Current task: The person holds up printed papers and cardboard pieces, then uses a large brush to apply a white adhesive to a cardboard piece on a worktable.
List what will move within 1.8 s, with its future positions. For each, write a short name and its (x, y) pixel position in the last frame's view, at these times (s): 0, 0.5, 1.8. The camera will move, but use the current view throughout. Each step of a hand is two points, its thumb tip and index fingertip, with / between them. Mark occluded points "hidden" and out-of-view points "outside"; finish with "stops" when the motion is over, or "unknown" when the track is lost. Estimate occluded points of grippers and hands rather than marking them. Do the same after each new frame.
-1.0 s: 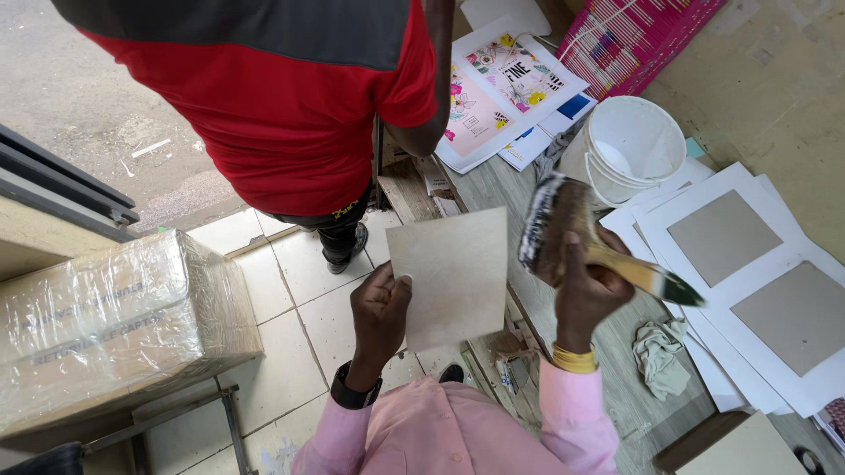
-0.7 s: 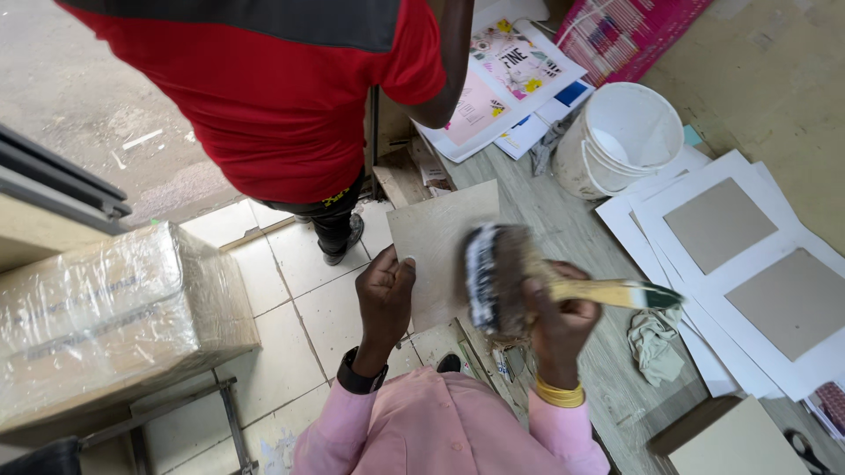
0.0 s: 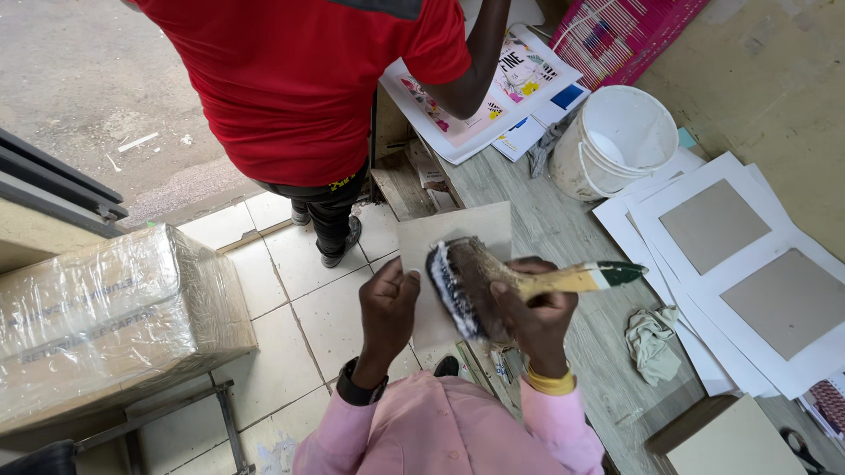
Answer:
grey cardboard piece: (456, 270) (427, 253) (394, 209)
large wooden-handled brush: (526, 284) (527, 276) (475, 324)
left hand: (413, 282)/(422, 262) (393, 273)/(399, 265) (359, 240)/(351, 259)
right hand: (495, 293)/(514, 281) (505, 277)/(530, 266) (465, 344)/(452, 341)

